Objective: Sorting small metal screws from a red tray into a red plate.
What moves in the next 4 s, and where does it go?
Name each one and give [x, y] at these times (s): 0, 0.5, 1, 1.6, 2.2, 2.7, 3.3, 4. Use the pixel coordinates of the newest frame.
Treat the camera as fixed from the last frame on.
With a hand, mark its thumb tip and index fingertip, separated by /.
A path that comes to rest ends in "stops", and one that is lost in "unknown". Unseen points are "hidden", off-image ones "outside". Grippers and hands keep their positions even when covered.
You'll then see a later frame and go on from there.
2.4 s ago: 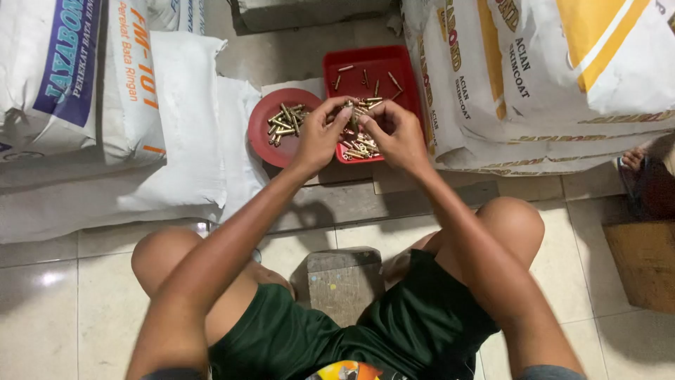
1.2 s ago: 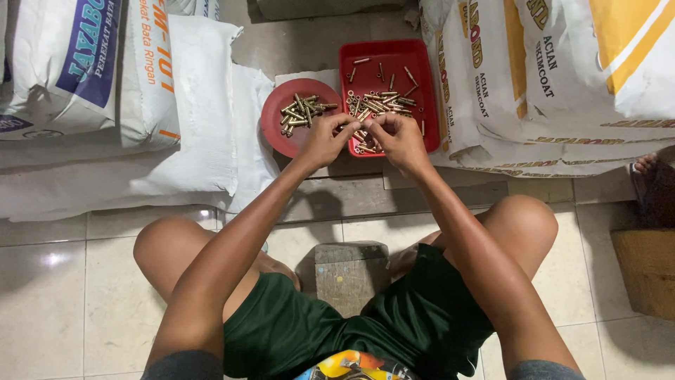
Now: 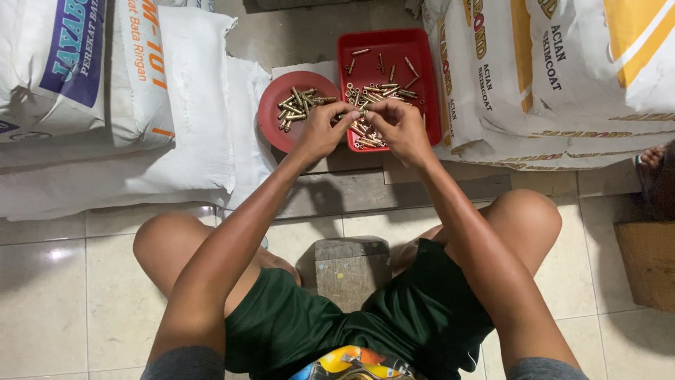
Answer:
left hand: [357, 113]/[361, 110] [354, 103]/[357, 107] [360, 108]/[359, 102] [367, 115]/[363, 107] [361, 103]/[365, 114] [368, 118]/[369, 109] [371, 120]/[374, 104] [366, 117]/[369, 102]

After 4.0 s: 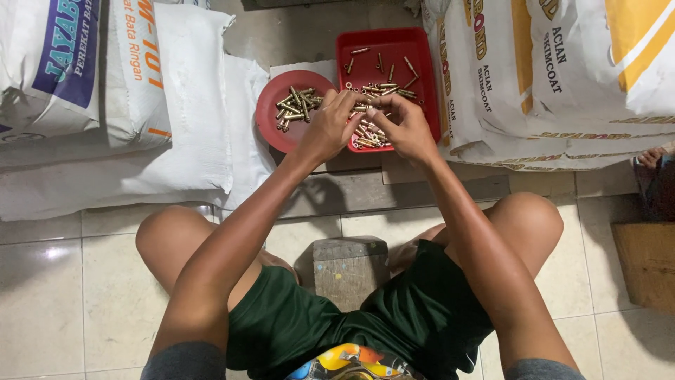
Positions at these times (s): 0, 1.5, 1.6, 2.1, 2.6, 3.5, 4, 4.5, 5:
brass-colored anchor bolt: [363, 110] [361, 113] [360, 113] [347, 116] [349, 110] [366, 111] [369, 106] [368, 110] [376, 109]
left hand: [365, 117]/[368, 101] [369, 121]/[369, 112] [368, 120]/[369, 112] [361, 112]/[361, 106] [363, 108]/[364, 101] [367, 116]/[372, 119] [373, 109]/[373, 104] stops
right hand: [369, 110]/[369, 104] [374, 119]/[376, 107] [372, 113]/[375, 106] [376, 108]/[377, 97] [389, 101]/[394, 77] [369, 119]/[370, 103] [376, 113]/[378, 104] [372, 114]/[371, 101] [390, 110]/[388, 107]

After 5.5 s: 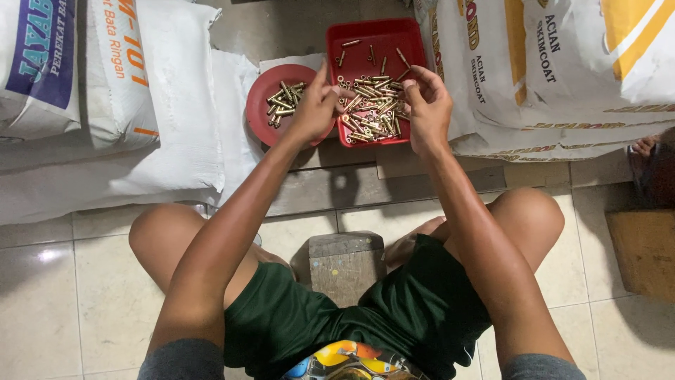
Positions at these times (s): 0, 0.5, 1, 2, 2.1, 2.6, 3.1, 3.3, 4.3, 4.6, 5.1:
brass-colored anchor bolt: hidden hidden hidden [293, 101] [301, 93] [342, 80] [354, 98] [349, 101] [340, 99] [346, 105] [346, 105]
left hand: [339, 90]/[321, 59] [284, 96]/[284, 79] [282, 134]/[280, 124] [286, 112]/[288, 102] [296, 92]/[295, 82] [340, 85]/[345, 77] [348, 108]/[348, 100] [344, 108]/[345, 102] [338, 109]/[336, 100] [343, 113]/[342, 105] [345, 112]/[343, 104]
right hand: [408, 81]/[411, 68] [327, 121]/[323, 100] [293, 135]/[282, 121] [300, 115]/[304, 110] [310, 98]/[311, 93] [349, 83]/[350, 81] [359, 91]/[361, 112] [353, 97]/[356, 111] [349, 101]/[348, 101] [354, 105]/[353, 110] [353, 107]/[351, 98]

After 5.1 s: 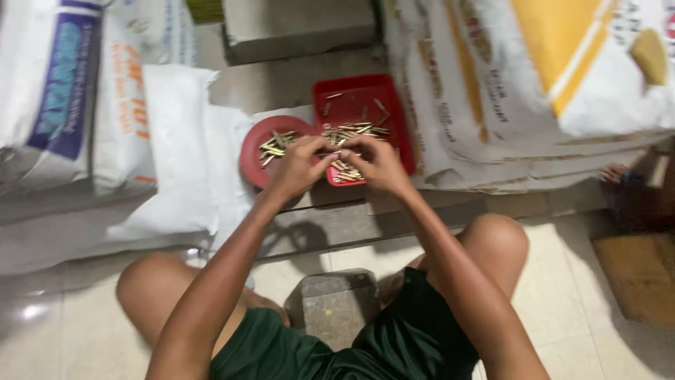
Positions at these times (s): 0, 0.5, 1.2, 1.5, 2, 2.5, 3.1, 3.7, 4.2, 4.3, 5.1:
left hand: [337, 158]/[334, 151] [338, 157]/[335, 149] [337, 157]/[335, 148] [337, 157]/[335, 149] [335, 146]/[335, 159] [341, 149]/[341, 140] [340, 151]/[341, 140] [341, 151]/[342, 139] [339, 149]/[339, 142] [339, 146]/[342, 147] [346, 156]/[343, 147]

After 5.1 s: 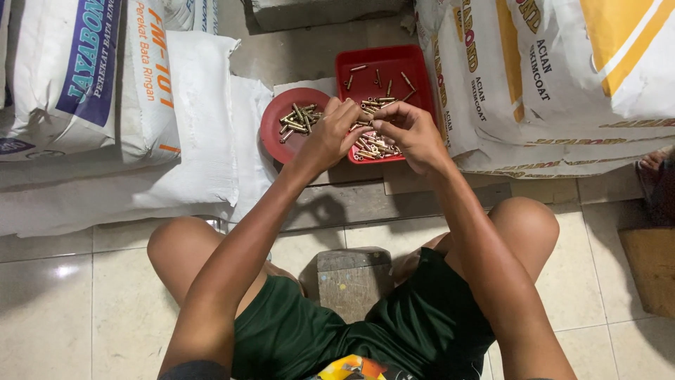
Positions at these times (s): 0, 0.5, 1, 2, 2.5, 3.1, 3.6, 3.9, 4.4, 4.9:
brass-colored anchor bolt: [364, 123] [364, 123] [363, 122] [356, 114] [357, 116] [360, 114] [370, 115] [376, 107] hidden hidden
left hand: [371, 131]/[367, 121] [369, 131]/[365, 121] [370, 129]/[365, 120] [370, 115]/[368, 108] [373, 110]/[370, 115] [368, 112]/[372, 107] [358, 117]/[365, 107] [361, 110]/[369, 100] [357, 90]/[350, 63] [307, 98]/[305, 80]
right hand: [372, 124]/[374, 117] [373, 123]/[371, 126] [376, 117]/[370, 120] [374, 116]/[377, 100] [369, 127]/[368, 106] [371, 121]/[375, 110] [372, 122]/[371, 111] [391, 111]/[387, 117] [438, 88]/[426, 82] [359, 102]/[353, 95]

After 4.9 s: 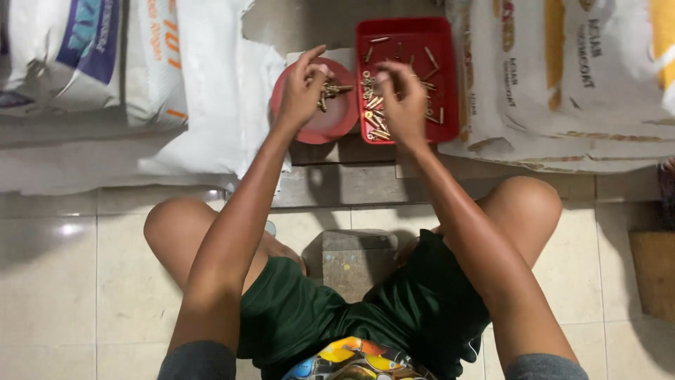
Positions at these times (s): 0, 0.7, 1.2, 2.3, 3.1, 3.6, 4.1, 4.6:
brass-colored anchor bolt: hidden hidden [322, 104] [380, 83] [374, 93] [370, 90] [375, 90] [371, 94]
left hand: [325, 66]/[324, 46] [320, 110]/[326, 104] [321, 105]/[320, 100] [374, 81]/[375, 77] [371, 98]/[372, 86] [368, 93]/[370, 82] [370, 88]/[373, 74] [377, 96]/[375, 86]
right hand: [382, 74]/[376, 66] [327, 122]/[326, 114] [326, 109]/[328, 110] [390, 83]/[390, 76] [385, 91]/[381, 93] [382, 94]/[384, 75] [378, 95]/[379, 80] [388, 93]/[383, 98]

